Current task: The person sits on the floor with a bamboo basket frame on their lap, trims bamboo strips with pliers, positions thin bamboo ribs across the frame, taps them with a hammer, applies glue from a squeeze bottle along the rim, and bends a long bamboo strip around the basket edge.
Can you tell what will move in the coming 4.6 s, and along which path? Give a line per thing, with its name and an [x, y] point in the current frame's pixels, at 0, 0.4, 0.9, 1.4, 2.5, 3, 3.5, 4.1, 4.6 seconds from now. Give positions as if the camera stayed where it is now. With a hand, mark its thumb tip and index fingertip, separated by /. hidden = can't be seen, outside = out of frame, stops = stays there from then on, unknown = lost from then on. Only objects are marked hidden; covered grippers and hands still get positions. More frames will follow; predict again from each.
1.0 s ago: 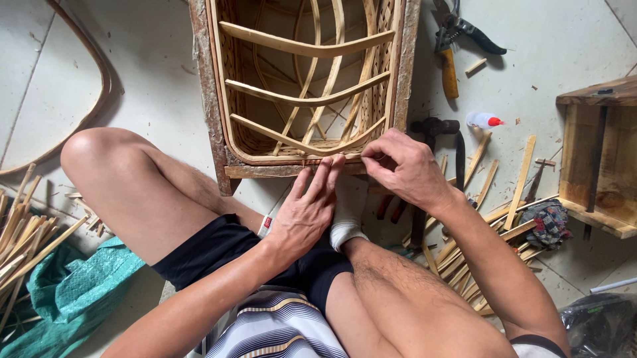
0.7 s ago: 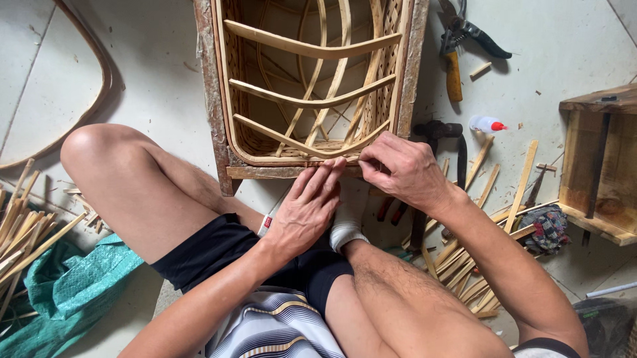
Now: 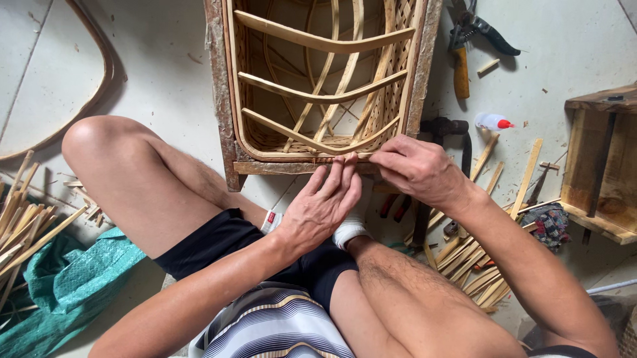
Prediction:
small glue squeeze bottle with red nozzle: [493, 121] [493, 121] [493, 121] [493, 121] [490, 124] [442, 171] [415, 171] [425, 170] [425, 164]
left hand: [341, 201]/[356, 168] [344, 195]/[360, 159] [344, 195]/[362, 157] [349, 190]/[365, 152] [352, 188]/[364, 158] [358, 189]/[370, 160] [363, 189]/[373, 164] stops
right hand: [381, 168]/[375, 156] [387, 167]/[380, 155] [385, 166]/[378, 155] [402, 168]/[393, 150] [477, 113]/[512, 103] [442, 184]/[452, 156] [419, 186]/[423, 157] [427, 184]/[434, 155] [431, 182]/[432, 149]

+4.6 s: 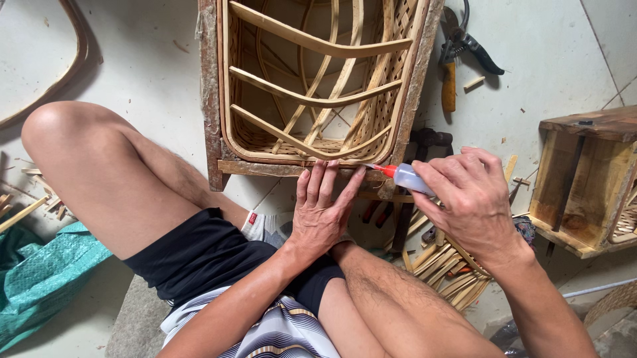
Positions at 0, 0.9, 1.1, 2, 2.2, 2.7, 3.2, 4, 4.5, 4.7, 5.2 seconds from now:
small glue squeeze bottle with red nozzle: [410, 178] [496, 142] [504, 135] [490, 137] stops
left hand: [346, 199]/[362, 173] [343, 199]/[360, 173] [341, 199]/[356, 173] [334, 203]/[356, 167] [332, 203]/[357, 169] [320, 206]/[338, 170] [319, 201]/[337, 167] [314, 200]/[335, 168] [308, 203]/[306, 193] [330, 177]/[330, 195] [324, 177]/[328, 187]
right hand: [414, 195]/[418, 164] [476, 154]/[492, 138] [484, 128]/[499, 124] [368, 162]/[366, 156] [369, 160]/[368, 161] [371, 170]/[368, 166] [364, 170]/[361, 160] [355, 167]/[355, 165] [355, 171]/[358, 167] [355, 171]/[356, 167] [344, 175]/[349, 169]

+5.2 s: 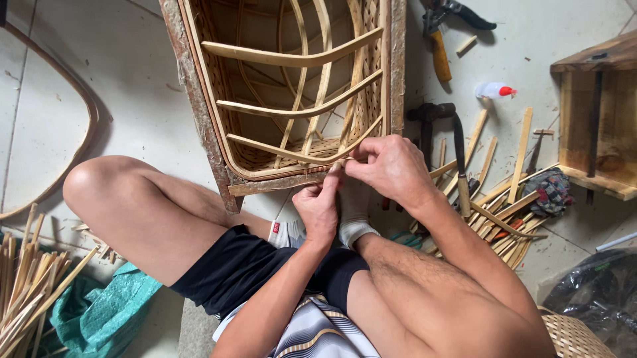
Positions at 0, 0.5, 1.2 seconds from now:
right hand: [350, 165]/[355, 157] [349, 161]/[352, 152] [477, 77]/[507, 62]

